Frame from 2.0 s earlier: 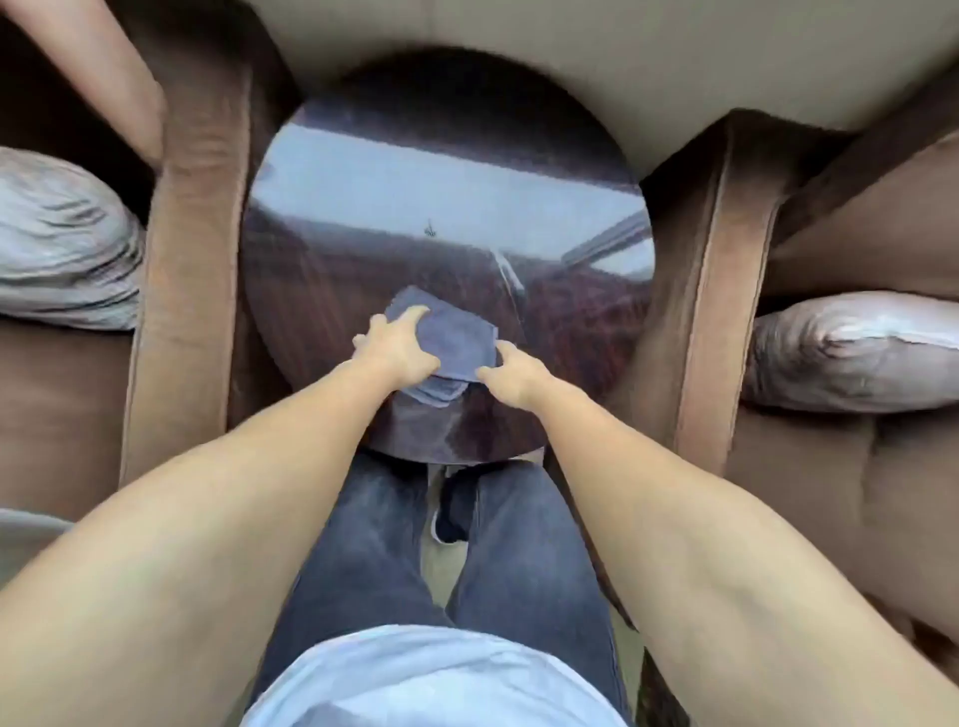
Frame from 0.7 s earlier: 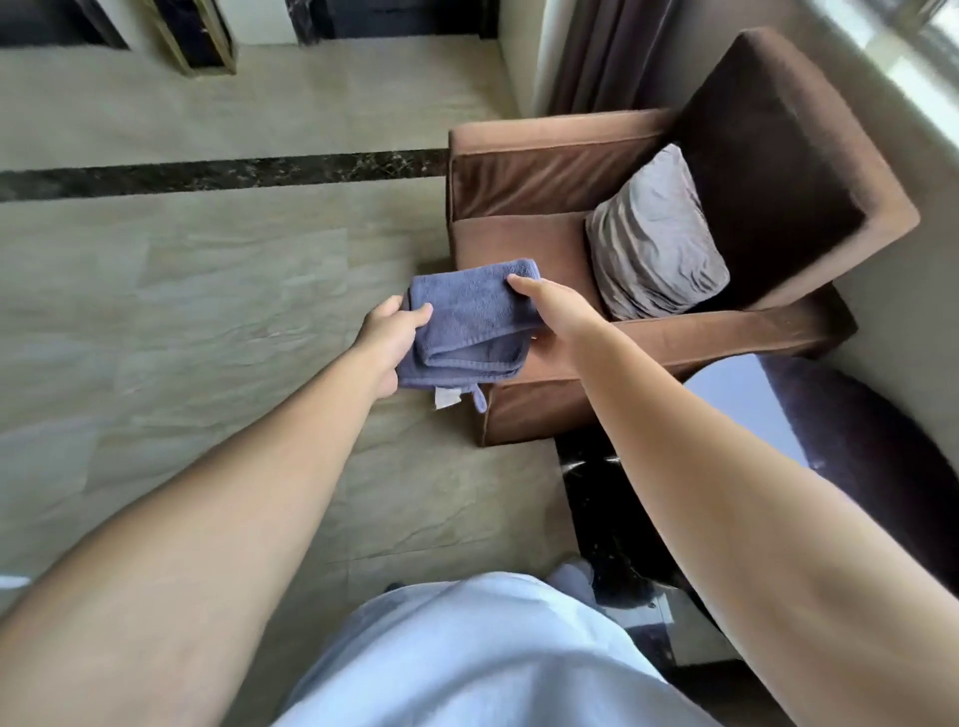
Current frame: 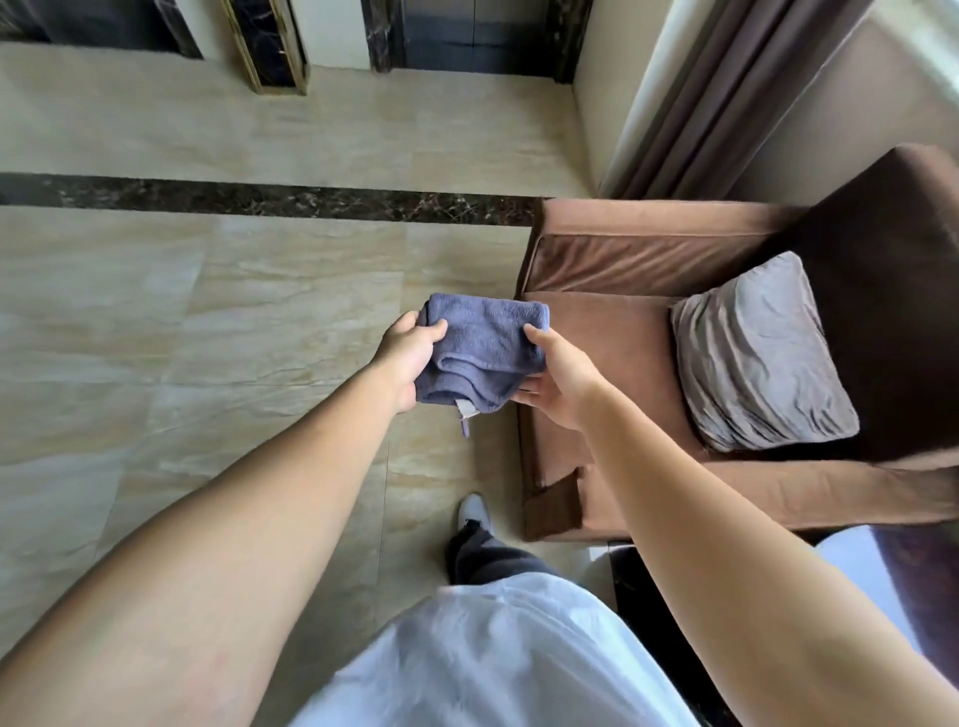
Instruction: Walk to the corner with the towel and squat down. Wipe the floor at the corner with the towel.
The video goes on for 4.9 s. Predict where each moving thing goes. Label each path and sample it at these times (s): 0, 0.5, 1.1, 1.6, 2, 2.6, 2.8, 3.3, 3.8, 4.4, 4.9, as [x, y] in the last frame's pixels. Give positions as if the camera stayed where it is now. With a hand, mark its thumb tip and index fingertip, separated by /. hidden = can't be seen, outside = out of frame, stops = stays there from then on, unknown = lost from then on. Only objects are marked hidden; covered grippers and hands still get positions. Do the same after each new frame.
folded blue-purple towel: [479, 351] [508, 189] [540, 54] [575, 10] [586, 25] [580, 150] [574, 168] [574, 150] [570, 153] [569, 129] [566, 105]
left hand: [447, 323]/[448, 322] [486, 166]/[487, 168] [526, 33]/[524, 40] [561, 0]/outside [570, 20]/[571, 13] [576, 143]/[574, 151] [565, 167]/[561, 170] [553, 147]/[548, 139] [550, 145]/[547, 138] [544, 130]/[549, 116] [546, 92]/[546, 79]
right hand: [520, 328]/[507, 325] [541, 163]/[528, 165] [571, 45]/[564, 34] [602, 8]/outside [609, 23]/[606, 25] [592, 147]/[592, 149] [579, 165]/[585, 163] [562, 148]/[571, 145] [558, 155]/[566, 151] [553, 129]/[561, 125] [553, 105]/[560, 101]

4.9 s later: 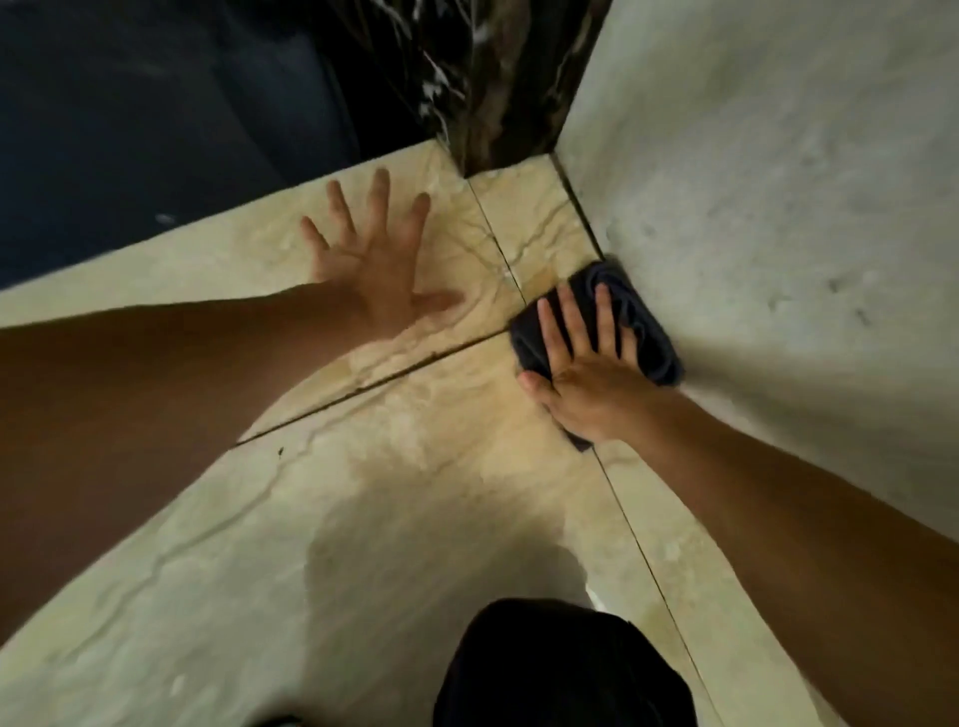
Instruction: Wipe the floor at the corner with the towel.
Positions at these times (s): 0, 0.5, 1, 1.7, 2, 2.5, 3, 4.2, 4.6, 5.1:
folded blue-purple towel: [595, 345] [537, 225] [461, 290] [281, 38] [399, 227] [374, 177] [337, 127] [449, 285] [458, 280] hidden
left hand: [457, 294]/[417, 193] [383, 235]/[335, 175] [360, 224]/[326, 170] [262, 178]/[208, 133] [258, 173]/[207, 130] [246, 176]/[201, 129] [243, 173]/[198, 126] [249, 174]/[207, 124] [441, 275]/[399, 267] unknown
right hand: [521, 368]/[542, 300] [471, 246]/[496, 187] [394, 329]/[415, 260] [225, 72]/[220, 17] [344, 260]/[349, 206] [332, 212]/[328, 158] [281, 153]/[282, 100] [380, 307]/[386, 252] [468, 282]/[495, 238] unknown

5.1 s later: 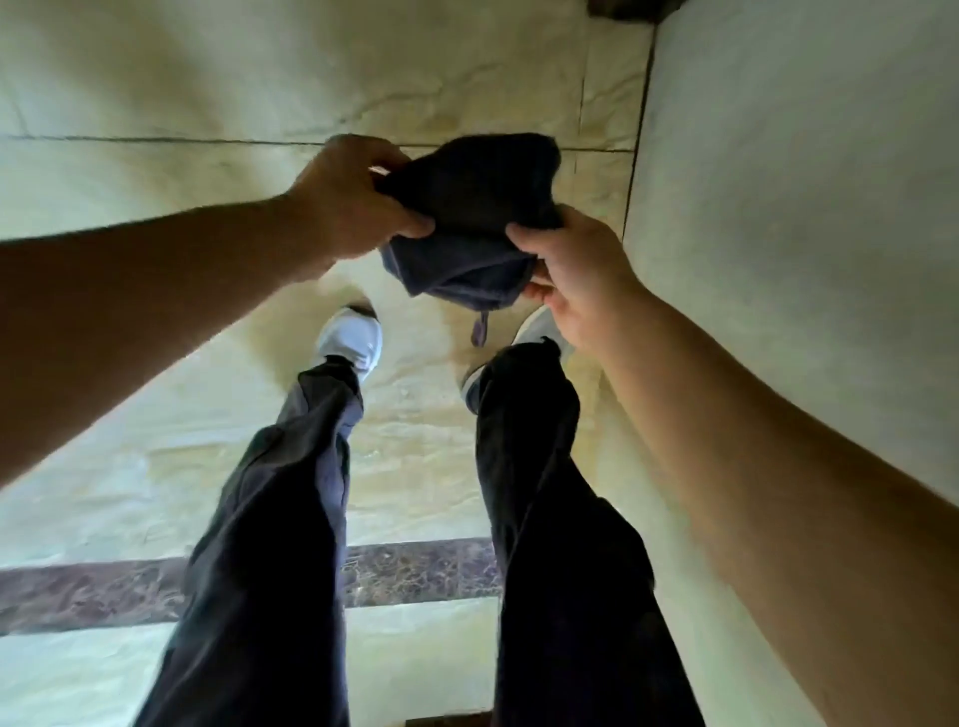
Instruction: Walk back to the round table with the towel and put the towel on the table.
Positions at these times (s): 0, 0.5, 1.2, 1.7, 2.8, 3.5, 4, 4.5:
folded blue-purple towel: [470, 219] hidden hidden hidden outside outside outside outside

